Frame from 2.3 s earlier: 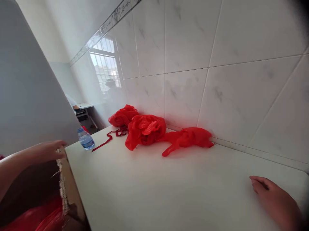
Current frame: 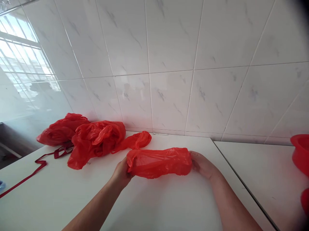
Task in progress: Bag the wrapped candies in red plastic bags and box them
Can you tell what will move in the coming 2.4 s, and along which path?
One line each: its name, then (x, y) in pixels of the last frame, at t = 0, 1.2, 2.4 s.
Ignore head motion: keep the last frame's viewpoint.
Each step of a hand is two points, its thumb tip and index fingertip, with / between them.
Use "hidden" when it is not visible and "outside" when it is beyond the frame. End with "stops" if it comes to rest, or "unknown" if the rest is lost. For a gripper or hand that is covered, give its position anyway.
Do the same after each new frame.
red plastic bag: (159, 162) (172, 191) (182, 171)
left hand: (135, 157)/(133, 159) (159, 194)/(168, 190) (167, 176)/(173, 168)
right hand: (187, 154)/(188, 157) (192, 208)/(169, 181) (188, 153)/(187, 153)

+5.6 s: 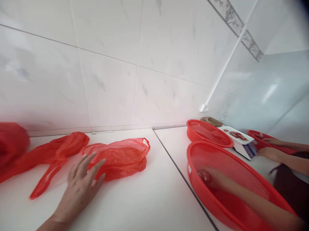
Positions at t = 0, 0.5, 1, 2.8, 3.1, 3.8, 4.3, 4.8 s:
red plastic bag: (118, 159) (119, 159) (118, 161) (120, 157) (119, 150) (122, 139) (118, 146) (124, 149)
left hand: (102, 172)/(105, 159) (95, 167)/(83, 152) (94, 170)/(90, 154) (102, 161)/(90, 145) (86, 136)/(93, 136) (72, 111)/(74, 106) (113, 151)/(109, 142) (105, 151)/(107, 140)

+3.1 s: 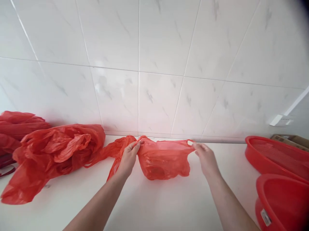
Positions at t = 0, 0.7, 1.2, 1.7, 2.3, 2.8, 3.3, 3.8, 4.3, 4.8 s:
red plastic bag: (164, 160) (172, 151) (163, 155) (170, 160) (172, 172) (166, 179) (174, 188) (170, 189) (168, 191) (172, 189)
left hand: (141, 142)/(145, 142) (140, 123)/(138, 118) (159, 159)/(155, 148) (156, 159)/(155, 148) (155, 157)/(160, 154) (160, 156)/(161, 157) (180, 172)/(171, 149) (161, 153)/(163, 151) (170, 162)/(173, 165) (158, 182)/(167, 188)
right hand: (194, 142)/(193, 147) (210, 127)/(206, 126) (169, 160)/(167, 151) (189, 153)/(176, 153) (189, 148)/(191, 147) (170, 161)/(162, 151) (174, 151)/(171, 157) (176, 162)/(164, 158) (170, 162)/(170, 162) (179, 158)/(177, 156)

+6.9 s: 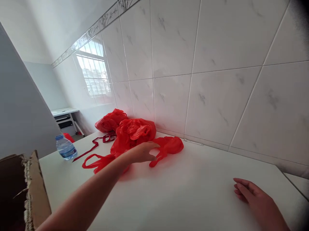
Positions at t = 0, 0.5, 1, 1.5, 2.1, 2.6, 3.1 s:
red plastic bag: (168, 146) (204, 172) (211, 182) (220, 188) (216, 182) (212, 184) (222, 208)
left hand: (155, 160)/(159, 147) (215, 190)/(222, 191) (184, 164)/(187, 162) (185, 166)/(186, 165) (188, 164)/(193, 165) (181, 155)/(183, 156) unknown
right hand: (237, 185)/(235, 182) (213, 178)/(210, 175) (232, 185)/(234, 193) (261, 187)/(257, 202) outside (235, 220)/(222, 198) outside

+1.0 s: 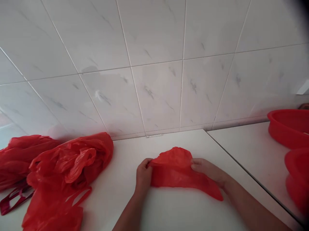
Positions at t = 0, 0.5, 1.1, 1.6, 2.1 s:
red plastic bag: (178, 171) (184, 173) (180, 166) (179, 172) (191, 190)
left hand: (152, 167)/(155, 163) (154, 171)/(154, 169) (156, 165)/(160, 164) (147, 162)/(150, 160) unknown
right hand: (191, 167)/(193, 171) (205, 156)/(205, 167) (236, 139)/(233, 137) (199, 191)/(187, 178) (221, 220)/(210, 216)

